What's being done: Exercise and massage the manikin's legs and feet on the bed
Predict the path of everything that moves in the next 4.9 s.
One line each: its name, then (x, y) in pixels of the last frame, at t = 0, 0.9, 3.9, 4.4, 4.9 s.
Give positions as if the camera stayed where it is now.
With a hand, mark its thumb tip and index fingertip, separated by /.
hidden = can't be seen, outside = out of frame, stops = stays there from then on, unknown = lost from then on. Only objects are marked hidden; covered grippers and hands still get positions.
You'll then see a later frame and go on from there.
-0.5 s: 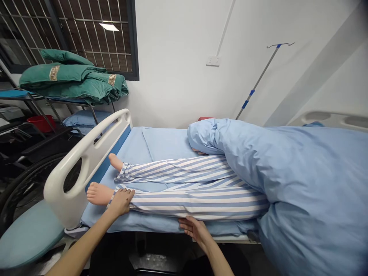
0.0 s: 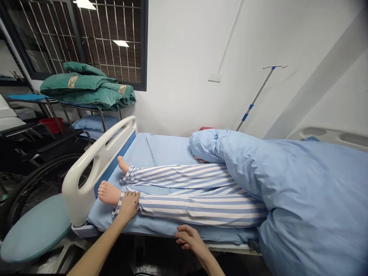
manikin's right foot: (123, 165) (124, 167) (122, 176) stops
left hand: (135, 206)/(140, 196) (145, 203)/(148, 197) unknown
right hand: (178, 232)/(178, 230) (122, 173)/(126, 165) (138, 183)/(133, 183) (136, 184)/(133, 184) (134, 181)/(132, 178)

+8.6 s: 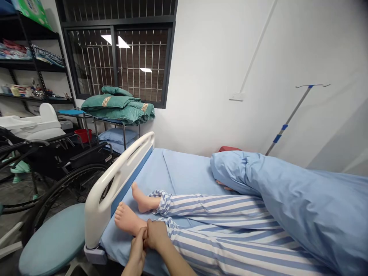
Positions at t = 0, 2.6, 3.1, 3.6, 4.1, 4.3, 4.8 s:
right hand: (138, 239)/(140, 226) (146, 238)/(145, 222) (146, 229)/(143, 221) (145, 240)/(145, 220) (145, 240)/(143, 222) (144, 240)/(144, 222) (147, 226)/(146, 222)

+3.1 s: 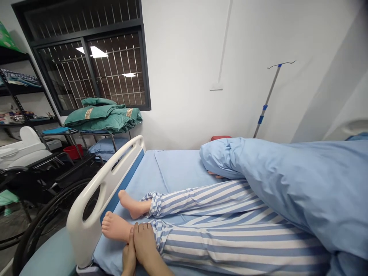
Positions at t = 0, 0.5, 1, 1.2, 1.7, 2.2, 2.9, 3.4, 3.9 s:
right hand: (137, 236)/(134, 228) (136, 247)/(136, 226) (137, 247)/(136, 229) (136, 247)/(136, 229) (137, 233)/(137, 228) (138, 243)/(137, 227) (135, 247)/(137, 232) (136, 240)/(136, 227) (139, 243)/(136, 240)

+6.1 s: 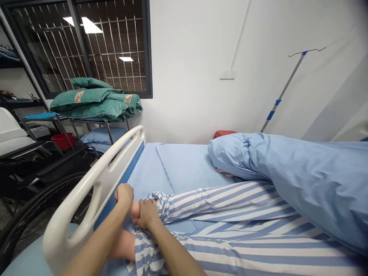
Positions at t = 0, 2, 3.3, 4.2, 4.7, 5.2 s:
manikin's left foot: (123, 245) (123, 245) (123, 245) (112, 242) (116, 242) (118, 242)
left hand: (129, 193)/(127, 198) (127, 187)/(126, 190) (127, 185)/(125, 188) (123, 204)/(120, 197) (107, 218)/(106, 221) (118, 216)/(115, 219)
right hand: (134, 222)/(140, 205) (135, 223)/(140, 207) (135, 220)/(141, 207) (121, 270)/(123, 233) (132, 271)/(134, 237) (131, 270)/(134, 237)

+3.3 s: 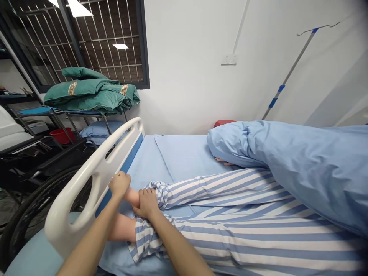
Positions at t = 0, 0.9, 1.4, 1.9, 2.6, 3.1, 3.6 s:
manikin's left foot: (122, 228) (113, 227) (117, 226) stops
left hand: (125, 176)/(124, 178) (122, 192)/(119, 186) (106, 206)/(106, 208) (117, 204)/(115, 207) (112, 201)/(111, 207) (109, 211)/(105, 210) (117, 205)/(114, 211)
right hand: (134, 207)/(140, 196) (122, 250)/(123, 219) (133, 250)/(134, 222) stops

